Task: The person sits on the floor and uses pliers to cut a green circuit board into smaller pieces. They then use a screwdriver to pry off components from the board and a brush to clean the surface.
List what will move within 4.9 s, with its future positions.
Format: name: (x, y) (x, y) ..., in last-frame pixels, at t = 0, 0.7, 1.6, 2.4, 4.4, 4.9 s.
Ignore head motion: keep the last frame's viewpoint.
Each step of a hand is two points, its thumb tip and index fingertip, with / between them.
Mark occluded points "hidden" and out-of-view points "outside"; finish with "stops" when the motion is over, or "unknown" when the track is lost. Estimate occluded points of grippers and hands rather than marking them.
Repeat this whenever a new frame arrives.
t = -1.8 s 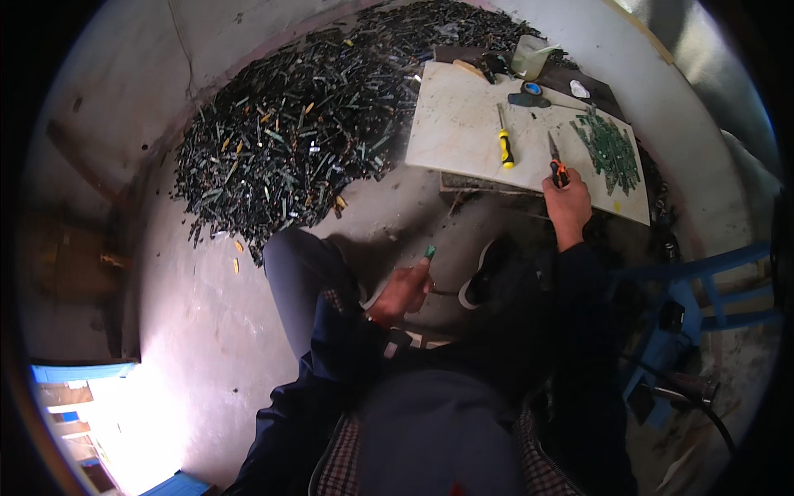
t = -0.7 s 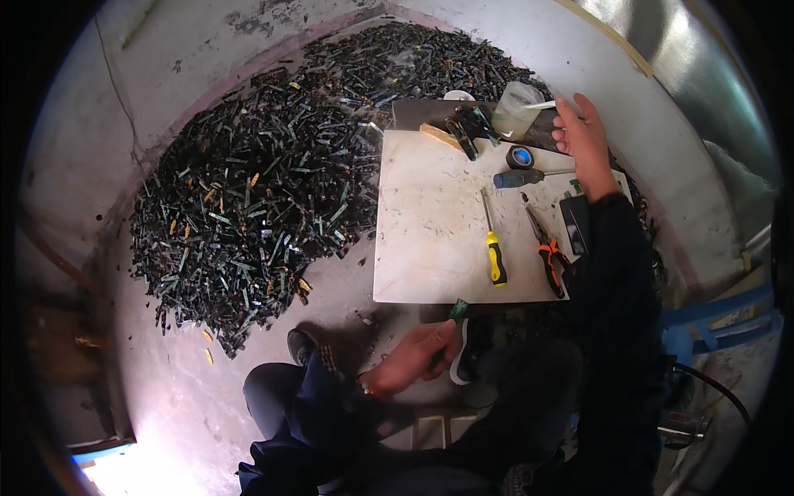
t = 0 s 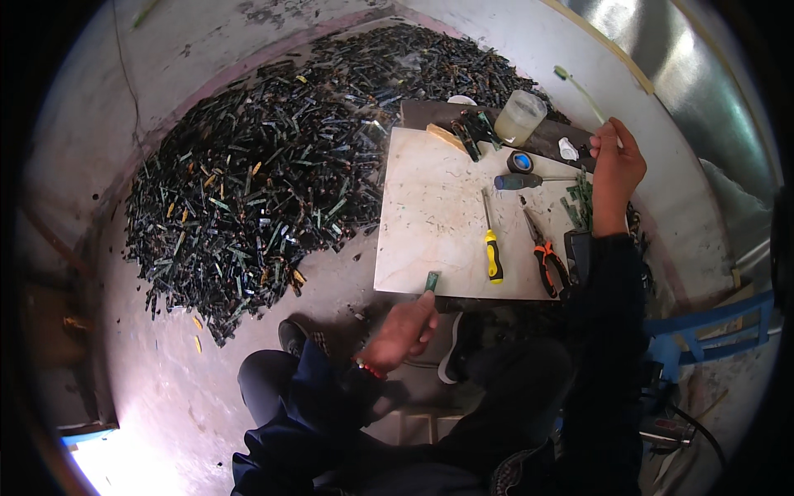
green circuit board strip: (431, 284) (425, 283) (429, 261) (416, 260) (411, 272) (415, 272)
pale green toothbrush: (588, 99) (499, 162) (435, 200) (494, 196) hidden (427, 299)
left hand: (430, 294)/(432, 327) (423, 291)/(430, 321) (407, 278)/(421, 312) (394, 273)/(405, 304) (384, 279)/(395, 313) (385, 276)/(395, 312)
right hand: (598, 128)/(595, 121) (523, 204)/(516, 204) (452, 233)/(449, 226) (492, 255)/(490, 239) (466, 341)/(469, 309) (465, 345)/(476, 307)

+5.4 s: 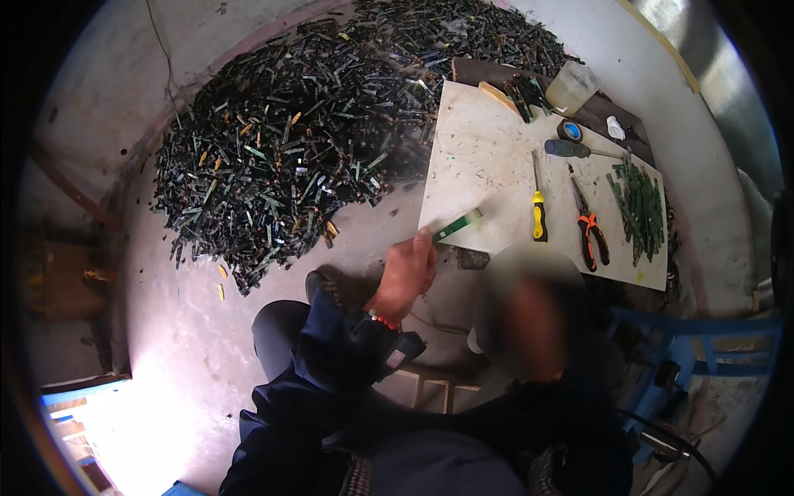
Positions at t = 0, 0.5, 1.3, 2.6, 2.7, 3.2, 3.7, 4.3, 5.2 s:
pale green toothbrush: hidden hidden (467, 260) (497, 258) (516, 232) (502, 241) (508, 246) (504, 261) (474, 266)
left hand: (427, 225)/(434, 264) (429, 226)/(434, 263) (430, 226)/(436, 266) (430, 225)/(434, 262) (427, 226)/(432, 262) (430, 229)/(431, 259) (437, 240)/(437, 261) stops
right hand: (507, 305)/(529, 274) (501, 311)/(517, 285) (496, 295)/(500, 296) (513, 282)/(512, 287) (517, 280)/(517, 281) (519, 278)/(514, 278) (523, 288)/(520, 283) (512, 284)/(514, 280) (506, 287)/(508, 289)

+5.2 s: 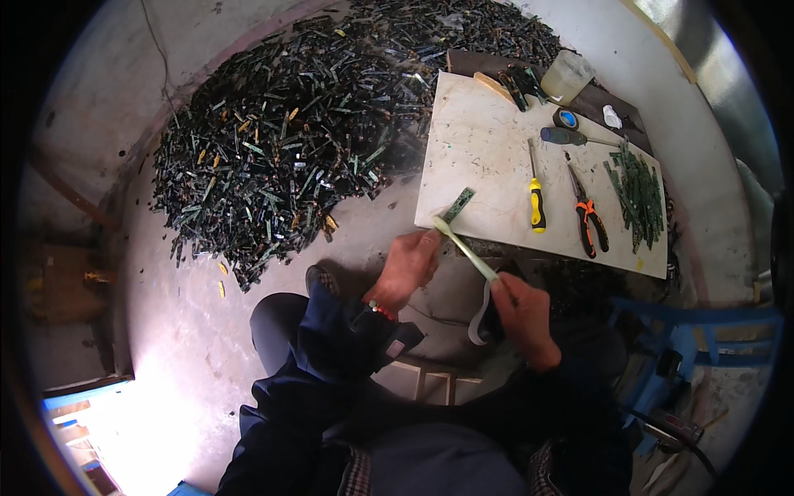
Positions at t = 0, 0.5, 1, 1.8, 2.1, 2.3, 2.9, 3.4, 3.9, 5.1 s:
green circuit board strip: (455, 207) (452, 209) (455, 214) (450, 213) (452, 210) (448, 210) (455, 210) (482, 223) (497, 243) (443, 212)
pale green toothbrush: (470, 254) (485, 241) (486, 238) (487, 234) (479, 246) (497, 225) (466, 260) (483, 197) (506, 251) (475, 237)
left hand: (436, 231)/(434, 259) (435, 231)/(433, 260) (438, 231)/(437, 260) (437, 231)/(434, 260) (436, 230)/(434, 260) (435, 230)/(432, 261) (438, 232)/(433, 264) (481, 262)/(468, 297) (467, 244)/(465, 282) (422, 214)/(431, 253)
right hand: (503, 275)/(505, 277) (510, 265)/(512, 270) (509, 264)/(508, 263) (504, 270)/(501, 279) (500, 276)/(496, 282) (509, 264)/(503, 272) (496, 276)/(495, 286) (477, 256)/(476, 246) (506, 257)/(504, 268) (503, 262)/(500, 268)

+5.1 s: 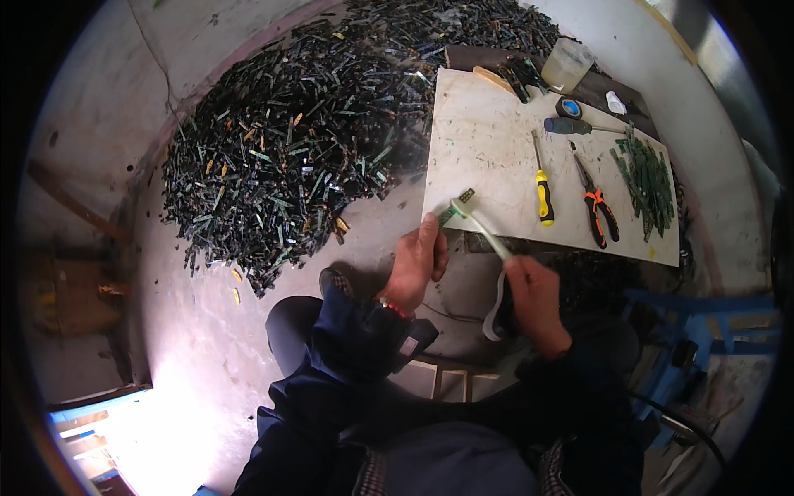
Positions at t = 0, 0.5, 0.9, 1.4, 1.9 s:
pale green toothbrush: (486, 233) (483, 238) (474, 246) (491, 238) (493, 231)

